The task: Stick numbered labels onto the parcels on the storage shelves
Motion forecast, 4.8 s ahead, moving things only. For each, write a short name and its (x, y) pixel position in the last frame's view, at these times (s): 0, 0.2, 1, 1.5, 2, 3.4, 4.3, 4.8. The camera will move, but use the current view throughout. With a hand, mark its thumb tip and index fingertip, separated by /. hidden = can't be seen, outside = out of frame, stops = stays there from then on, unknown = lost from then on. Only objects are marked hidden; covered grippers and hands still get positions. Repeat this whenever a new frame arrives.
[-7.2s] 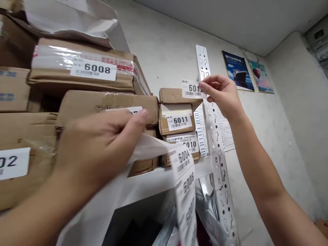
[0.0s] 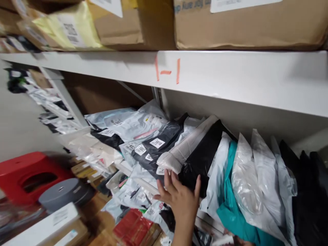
strip of numbered labels: hidden hidden (170, 197) (175, 181) (172, 180) hidden (180, 197) (177, 206)
white label 6004: hidden hidden (179, 159) (186, 163) (181, 167) (178, 166) stops
white label 6006: hidden hidden (174, 170) (179, 174) (173, 177) hidden (190, 176) (189, 175)
white label 6007: hidden hidden (170, 184) (172, 187) hidden hidden (183, 189) (183, 188)
white label 6008: hidden hidden (168, 195) hidden hidden hidden (176, 205) (177, 204)
left hand: (196, 175)/(171, 168) (186, 180)/(189, 173) (178, 157)/(175, 160) (189, 162)/(182, 161) (185, 163)/(180, 163) unknown

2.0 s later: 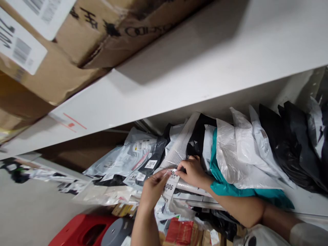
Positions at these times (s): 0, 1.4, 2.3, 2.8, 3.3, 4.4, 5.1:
strip of numbered labels: (169, 189) hidden (187, 196) (184, 204) (200, 218) (228, 191) (236, 204)
white label 6006: (169, 187) hidden (188, 176) (187, 176) (190, 174) stops
white label 6007: hidden hidden (186, 189) (185, 189) (199, 201) (236, 168) (241, 171)
white label 6008: hidden hidden (185, 204) (185, 203) (199, 219) (233, 177) (239, 181)
white label 6009: hidden hidden hidden (183, 221) (200, 237) (229, 188) (236, 192)
white label 6010: hidden hidden hidden hidden hidden (224, 202) (235, 203)
teal plastic mailer: (216, 171) (216, 171) (216, 171) (216, 171) (216, 171) (245, 150) (248, 148)
glossy off-white mailer: (229, 157) (229, 157) (229, 157) (229, 157) (229, 157) (246, 131) (249, 128)
white plastic mailer: (245, 143) (245, 143) (245, 143) (245, 143) (245, 143) (247, 117) (246, 115)
right hand: (175, 172)/(177, 172) (179, 172)/(183, 157) (186, 175)/(185, 174) (189, 173)/(188, 175) (207, 184)/(200, 183) (233, 160)/(233, 164) (238, 155)/(230, 155)

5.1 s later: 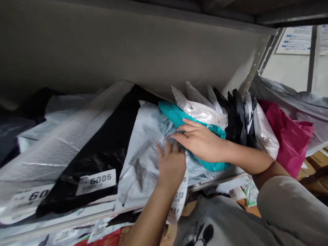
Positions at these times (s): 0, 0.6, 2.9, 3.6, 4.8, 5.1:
strip of numbered labels: (178, 197) (185, 189) hidden (171, 206) (177, 207) (178, 206)
white label 6007: (187, 160) (190, 162) (144, 182) stops
white label 6008: (184, 170) (189, 172) hidden (173, 189) (167, 185) (165, 186)
white label 6009: (180, 184) (186, 184) hidden (168, 213) (175, 196) (176, 196)
white label 6010: (178, 195) (182, 199) hidden hidden (178, 212) (178, 211)
white label 6011: hidden hidden hidden hidden (181, 223) (183, 231)
teal plastic mailer: (197, 133) (196, 135) (169, 163) stops
glossy off-white mailer: (200, 111) (199, 112) (181, 141) (181, 141) (189, 140) (197, 141)
white plastic mailer: (199, 97) (199, 98) (198, 124) stops
left hand: (177, 155)/(181, 150) (184, 158)/(188, 157) unknown
right hand: (185, 143)/(175, 143) (189, 144)/(177, 143) (152, 200)/(145, 174) unknown

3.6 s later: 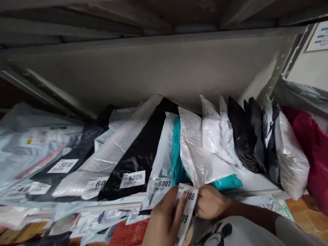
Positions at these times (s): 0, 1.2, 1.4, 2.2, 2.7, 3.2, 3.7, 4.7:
strip of numbered labels: (186, 212) (192, 212) (192, 211) (194, 244) (199, 189) (203, 190) (212, 189) (233, 186)
white label 6009: (182, 219) (190, 201) (190, 201) (190, 214) (197, 164) (197, 167) (203, 168) (204, 181)
white label 6010: hidden (192, 217) (192, 216) (193, 244) (198, 181) (201, 182) (210, 175) (227, 162)
white label 6011: hidden (195, 229) (196, 238) outside (200, 199) (204, 200) (213, 192) (231, 177)
glossy off-white mailer: (196, 150) (194, 149) (193, 149) (189, 156) stops
white plastic mailer: (213, 130) (213, 130) (213, 130) (213, 130) (213, 130) (213, 130) (213, 130) (223, 134)
left hand: (183, 197)/(185, 198) (184, 190)/(184, 194) (186, 194)/(186, 205) (188, 235)/(167, 220) (197, 170)/(187, 173) (199, 168)/(191, 178) unknown

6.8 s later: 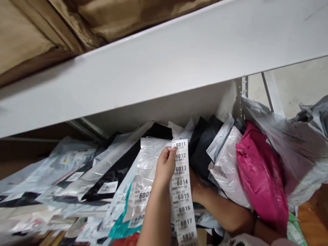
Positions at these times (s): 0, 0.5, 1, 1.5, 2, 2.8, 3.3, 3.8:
strip of numbered labels: (183, 191) (184, 196) (180, 197) (177, 201) (191, 195) (182, 197) (197, 178) (177, 197)
white label 6011: (180, 145) (182, 156) (180, 159) (179, 168) hidden hidden hidden hidden
dark gray plastic mailer: (206, 149) (206, 149) (206, 149) (206, 149) (212, 137) (212, 143) (216, 138) (214, 139)
left hand: (178, 146)/(173, 155) (178, 158)/(180, 160) (176, 156)/(179, 163) (178, 173)/(174, 187) (192, 165)/(193, 162) (180, 182)/(183, 185) (195, 157)/(196, 156) (193, 155)/(191, 161)
right hand: (171, 178)/(165, 171) (188, 167)/(184, 154) (184, 173)/(178, 155) (184, 174)/(175, 159) (202, 169)/(201, 154) (206, 163)/(201, 157) (207, 159)/(203, 158) (201, 161)/(195, 156)

